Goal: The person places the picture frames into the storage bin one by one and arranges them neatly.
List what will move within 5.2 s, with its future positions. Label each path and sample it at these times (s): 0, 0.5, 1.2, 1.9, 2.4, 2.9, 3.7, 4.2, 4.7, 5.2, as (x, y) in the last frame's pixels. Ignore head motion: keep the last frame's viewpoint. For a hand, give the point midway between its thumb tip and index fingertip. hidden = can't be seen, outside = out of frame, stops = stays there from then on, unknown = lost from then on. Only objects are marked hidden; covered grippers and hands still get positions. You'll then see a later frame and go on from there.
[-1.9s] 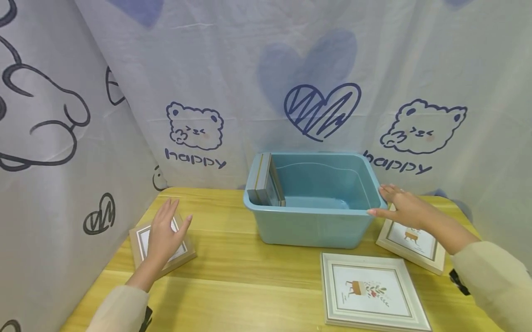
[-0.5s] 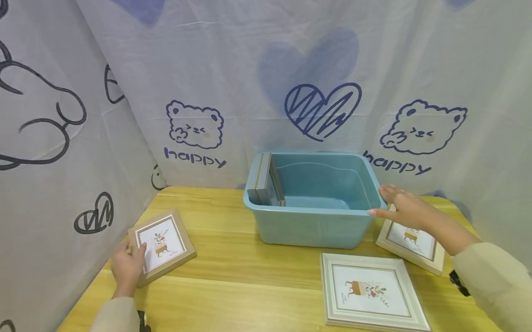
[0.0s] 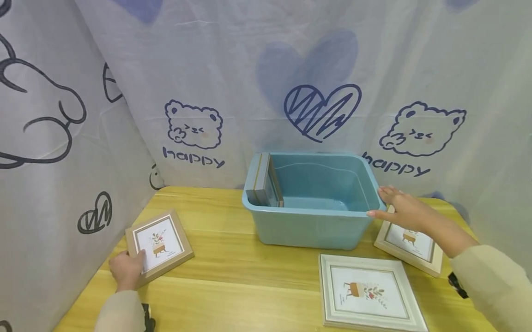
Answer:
brown wooden picture frame: (160, 244) (162, 246) (167, 247) (173, 245) (176, 242) (180, 240) (189, 228) (192, 217) (194, 203) (190, 177)
left hand: (142, 251) (143, 253) (140, 246) (138, 240) (143, 235) (146, 228) (164, 212) (171, 209) (169, 200) (166, 178)

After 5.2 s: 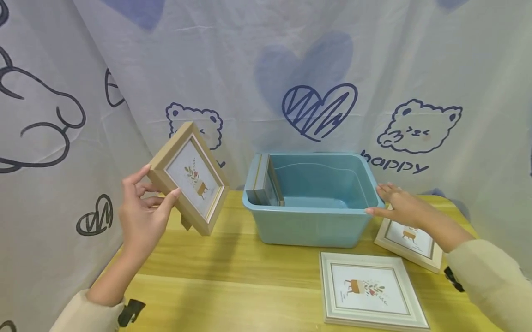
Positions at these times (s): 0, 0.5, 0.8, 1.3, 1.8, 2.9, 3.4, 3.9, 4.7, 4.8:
brown wooden picture frame: (190, 177) (204, 150) (213, 140) (236, 129) (264, 123) (293, 163) (290, 176) (285, 180) (278, 182) (278, 183)
left hand: (167, 178) (178, 156) (188, 147) (211, 132) (242, 124) (281, 164) (284, 175) (282, 181) (279, 188) (279, 189)

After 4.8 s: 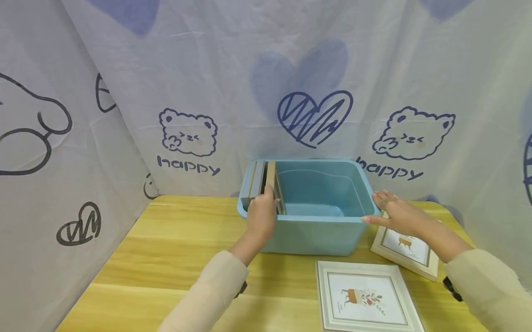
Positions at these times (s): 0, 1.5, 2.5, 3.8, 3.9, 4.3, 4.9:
left hand: (274, 196) (257, 186) (249, 201) stops
right hand: (360, 205) (360, 205) (374, 196) (396, 255) (397, 259) (396, 270) (391, 278)

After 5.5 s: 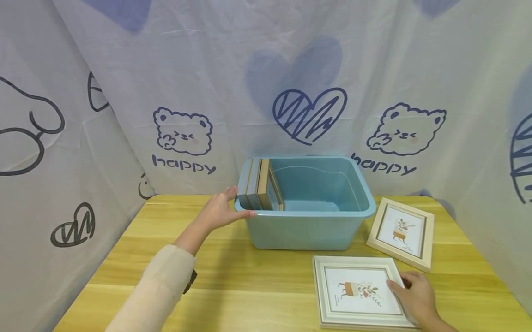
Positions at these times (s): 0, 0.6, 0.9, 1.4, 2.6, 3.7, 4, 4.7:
white picture frame: (363, 291) (364, 288) (366, 285) (373, 276) (409, 262) (420, 217) (418, 202) (390, 165)
right hand: (385, 272) (386, 263) (389, 260) (392, 243) (401, 220) (403, 173) (402, 154) (379, 118)

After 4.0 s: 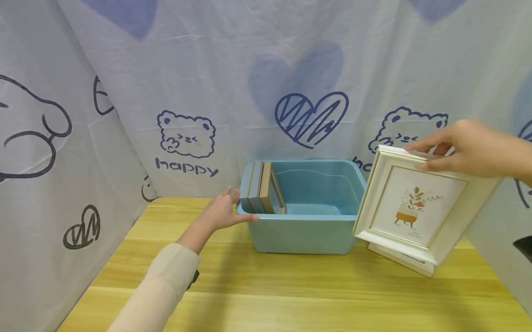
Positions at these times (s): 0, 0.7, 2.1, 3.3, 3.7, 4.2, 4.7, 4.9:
white picture frame: (418, 206) (390, 168) (329, 184) (306, 200) (307, 200) (308, 198) (309, 198) (303, 195)
right hand: (403, 158) (380, 123) (321, 153) (293, 186) (294, 185) (294, 185) (287, 193) (285, 194)

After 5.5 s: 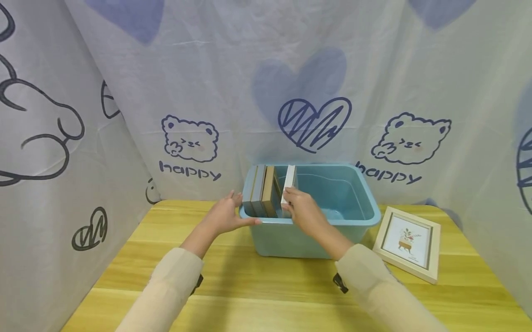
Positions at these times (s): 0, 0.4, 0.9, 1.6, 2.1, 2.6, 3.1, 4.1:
right hand: (280, 198) (271, 200) (269, 199) (299, 182) (351, 177) (383, 188) (403, 207) (428, 238)

